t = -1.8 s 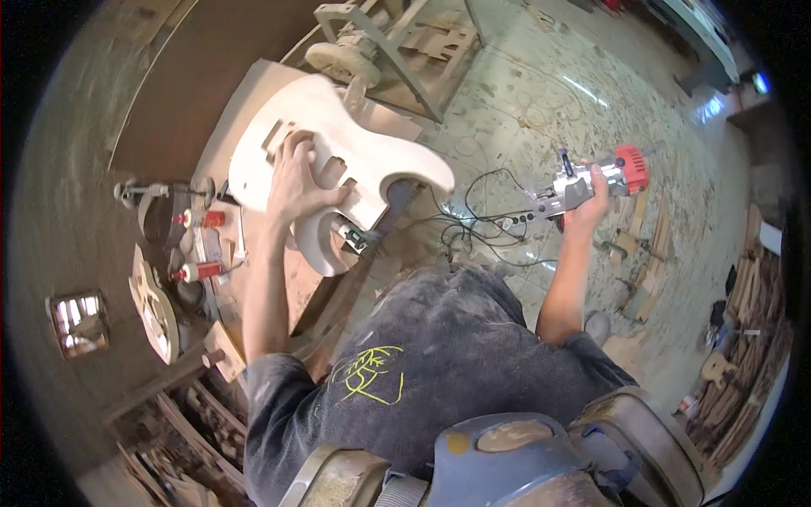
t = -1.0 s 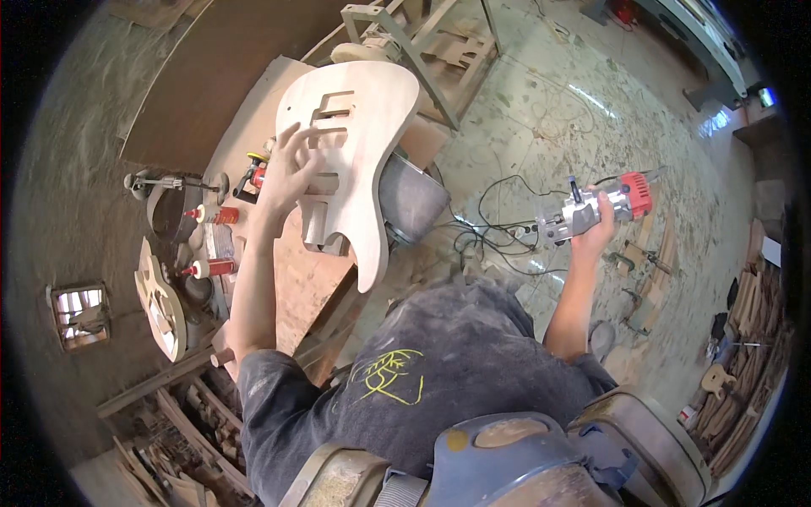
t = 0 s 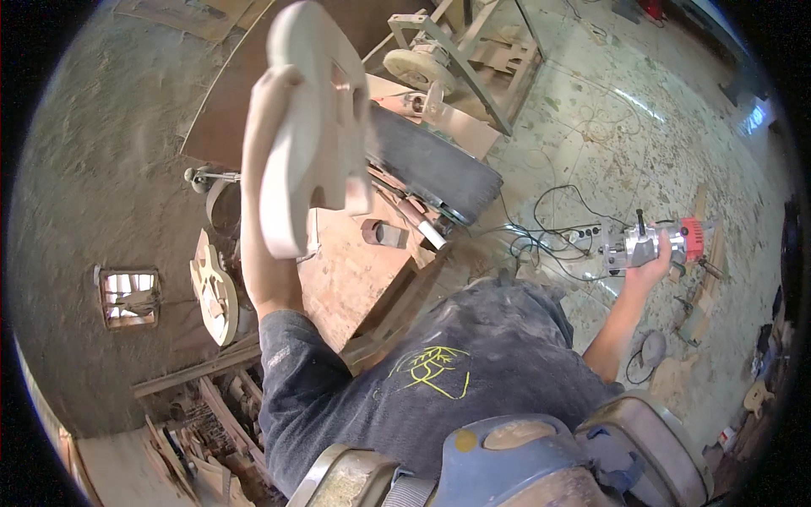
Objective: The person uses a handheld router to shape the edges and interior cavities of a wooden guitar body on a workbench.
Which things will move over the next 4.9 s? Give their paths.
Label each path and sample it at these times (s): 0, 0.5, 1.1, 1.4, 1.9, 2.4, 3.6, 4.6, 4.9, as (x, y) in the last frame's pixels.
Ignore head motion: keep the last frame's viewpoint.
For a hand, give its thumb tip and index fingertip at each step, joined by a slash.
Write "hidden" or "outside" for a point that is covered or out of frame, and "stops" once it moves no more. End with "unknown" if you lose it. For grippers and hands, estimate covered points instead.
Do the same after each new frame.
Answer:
pale wooden double-cutaway guitar body: (314, 127) (390, 137) (429, 162) (436, 163) (447, 163) (456, 166) (457, 167) (448, 170) (447, 171)
red and silver handheld router: (654, 245) (662, 220) (599, 131) (540, 108) (510, 117) (515, 120) (494, 81) (483, 44) (476, 38)
left hand: (303, 75)/(311, 78) (326, 150)/(339, 134) (369, 165)/(384, 157) (382, 159)/(391, 162) (393, 111)/(365, 104) (398, 107)/(365, 101) (401, 109)/(366, 100) (397, 114)/(363, 102) (398, 115)/(358, 107)
right hand: (662, 234)/(658, 225) (671, 209)/(669, 194) (577, 126)/(603, 101) (510, 118)/(532, 83) (482, 141)/(493, 94) (487, 133)/(506, 91) (468, 92)/(491, 59) (459, 54)/(476, 23) (452, 48)/(468, 20)

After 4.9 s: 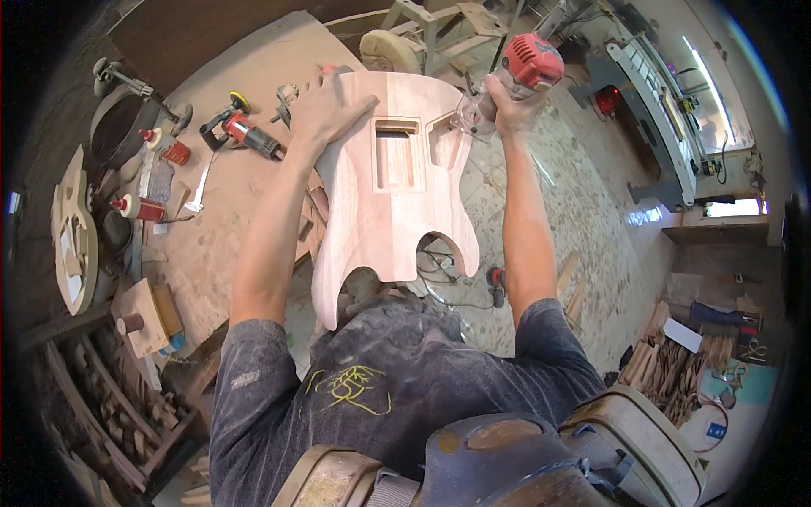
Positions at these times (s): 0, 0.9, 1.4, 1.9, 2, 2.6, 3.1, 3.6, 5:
pale wooden double-cutaway guitar body: (393, 180) (392, 182) (392, 182) (389, 182) (386, 181) (375, 176) (380, 171) (383, 165) (384, 176)
red and silver handheld router: (512, 84) (491, 53) (469, 39) (416, 27) (403, 25) (613, 108) (592, 237) (540, 221) (544, 143)
left hand: (374, 102)/(331, 70) (370, 104)/(337, 68) (369, 105)/(334, 72) (370, 104)/(326, 70) (367, 105)/(319, 66) (356, 162)/(353, 102) (373, 142)/(416, 102) (382, 147)/(384, 100) (387, 156)/(389, 108)
right hand: (486, 78)/(515, 64) (466, 50)/(489, 37) (439, 37)/(459, 24) (389, 28)/(420, 9) (378, 26)/(412, 4) (603, 83)/(620, 92) (573, 226)/(592, 221) (509, 214)/(542, 200) (516, 133)/(552, 124)

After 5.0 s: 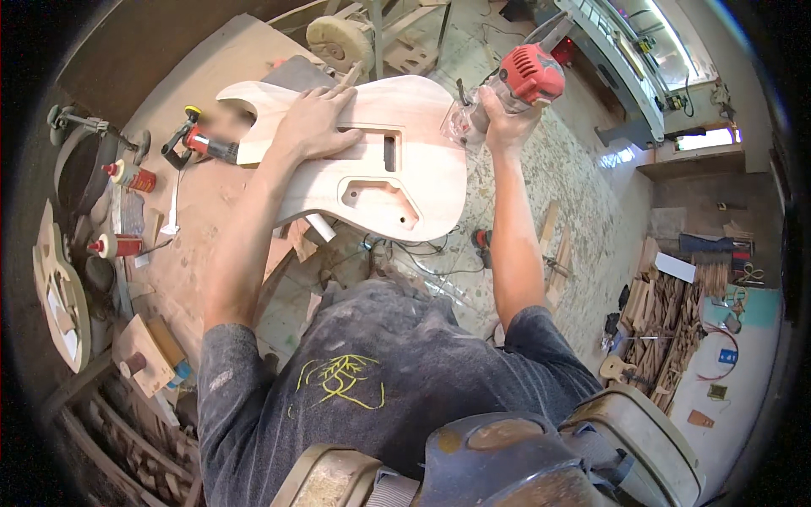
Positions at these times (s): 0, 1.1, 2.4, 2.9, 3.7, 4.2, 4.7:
pale wooden double-cutaway guitar body: (355, 155) (354, 157) (336, 148) (319, 149) (348, 149) (359, 155) (362, 160)
red and silver handheld router: (509, 94) (466, 43) (611, 141) (635, 234) (629, 230) (558, 121) (532, 99)
left hand: (355, 134)/(348, 88) (349, 138)/(343, 92) (260, 176)/(273, 167) (283, 135)/(253, 134) (335, 119)/(313, 97) (353, 127)/(337, 71) (356, 129)/(344, 73)
right hand: (480, 89)/(514, 75) (443, 48)/(456, 27) (612, 127)/(616, 124) (638, 220)/(645, 219) (626, 216)/(641, 213) (537, 105)/(567, 107) (507, 84)/(542, 81)

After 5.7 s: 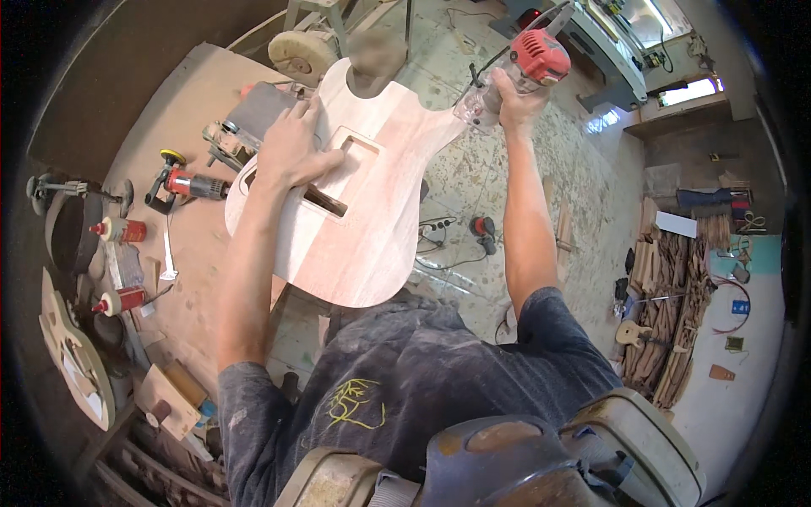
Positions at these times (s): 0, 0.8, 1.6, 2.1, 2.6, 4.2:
red and silver handheld router: (514, 76) (506, 57) (496, 50) (491, 53) (484, 63) (544, 137)
left hand: (332, 154)/(311, 97) (329, 159)/(308, 99) (327, 161)/(304, 102) (327, 161)/(302, 103) (329, 158)/(305, 102) (348, 154)/(362, 93)
right hand: (491, 71)/(522, 58) (488, 56)/(507, 41) (479, 58)/(485, 32) (479, 63)/(473, 38) (466, 75)/(469, 44) (568, 116)/(581, 108)

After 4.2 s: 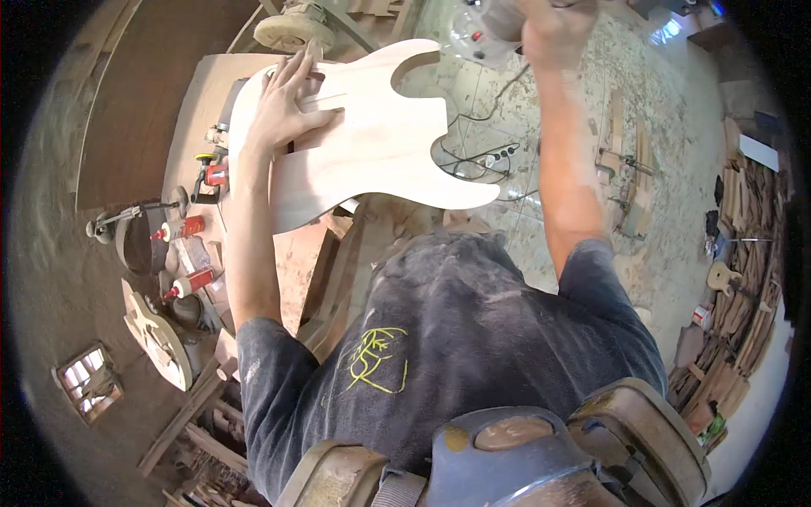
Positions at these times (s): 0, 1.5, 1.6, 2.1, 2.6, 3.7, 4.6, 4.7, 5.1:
red and silver handheld router: (497, 23) (403, 23) (406, 21) (426, 5) (460, 4) outside outside outside outside
left hand: (325, 113)/(316, 55) (353, 105)/(322, 51) (354, 105)/(323, 51) unknown
right hand: outside (371, 35)/outside (375, 33)/outside (390, 14)/outside (424, 4)/outside (343, 12)/outside (345, 18)/outside (348, 16)/outside (379, 6)/outside

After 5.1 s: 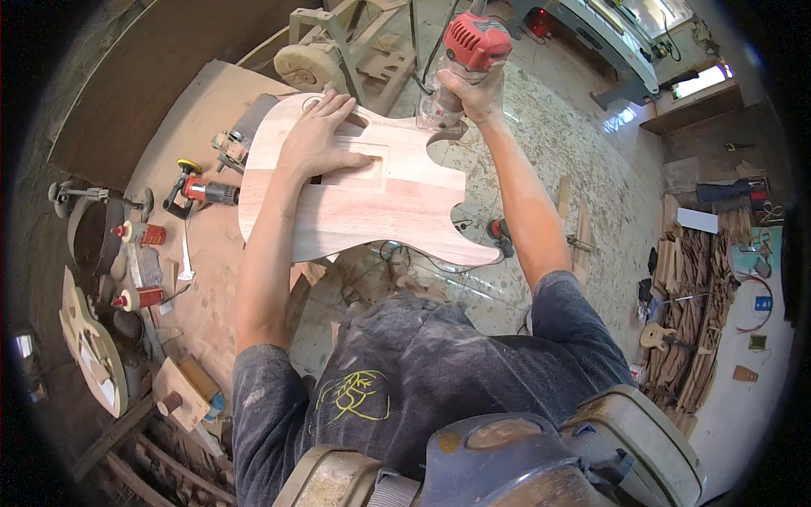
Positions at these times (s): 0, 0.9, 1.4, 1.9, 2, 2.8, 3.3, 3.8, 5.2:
pale wooden double-cutaway guitar body: (355, 180) (355, 178) (358, 173) (360, 172) (358, 173) (359, 170) (362, 167) (354, 164) (398, 192)
red and silver handheld router: (465, 68) (501, 84) (502, 89) (492, 87) (484, 84) (461, 97) (557, 113) (622, 266) (535, 296)
left hand: (362, 160)/(347, 100) (363, 158)/(348, 99) (365, 157)/(351, 99) (368, 156)/(354, 97) (367, 155)/(353, 96) (372, 153)/(355, 94) (370, 152)/(360, 92) (358, 150)/(352, 98) (535, 308)/(532, 276)
right hand: (435, 77)/(458, 46) (475, 80)/(504, 67) (475, 80)/(523, 72) (458, 77)/(516, 70) (451, 76)/(510, 67) (423, 89)/(485, 72) (530, 99)/(559, 92) (616, 264)/(631, 246) (537, 314)/(541, 289)

